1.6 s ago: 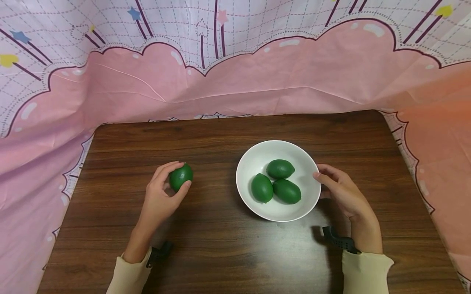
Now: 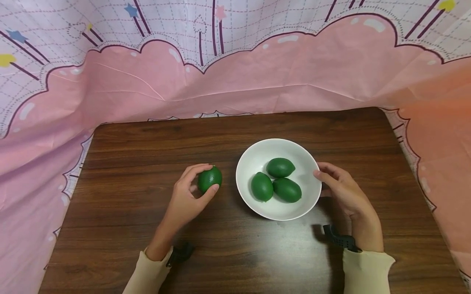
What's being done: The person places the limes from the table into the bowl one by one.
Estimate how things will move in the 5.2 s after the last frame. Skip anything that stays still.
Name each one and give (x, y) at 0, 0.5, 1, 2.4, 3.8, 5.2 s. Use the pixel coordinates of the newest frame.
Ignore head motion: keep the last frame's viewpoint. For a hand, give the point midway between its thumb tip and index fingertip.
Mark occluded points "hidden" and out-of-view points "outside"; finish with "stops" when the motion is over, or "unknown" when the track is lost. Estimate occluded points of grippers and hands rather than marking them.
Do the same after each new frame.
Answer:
green lime: (210, 179) (217, 177) (225, 176) (241, 175) (254, 175) (251, 173)
left hand: (220, 176) (227, 175) (234, 174) (253, 174) (266, 179) (263, 175)

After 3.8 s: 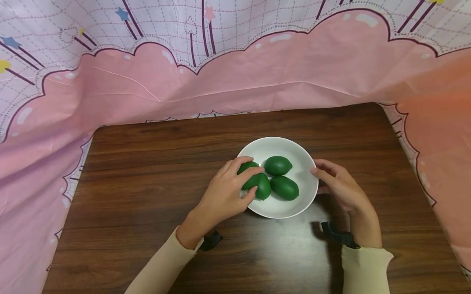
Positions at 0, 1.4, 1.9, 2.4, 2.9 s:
left hand: (262, 178) (259, 174) (257, 171) (252, 167) unknown

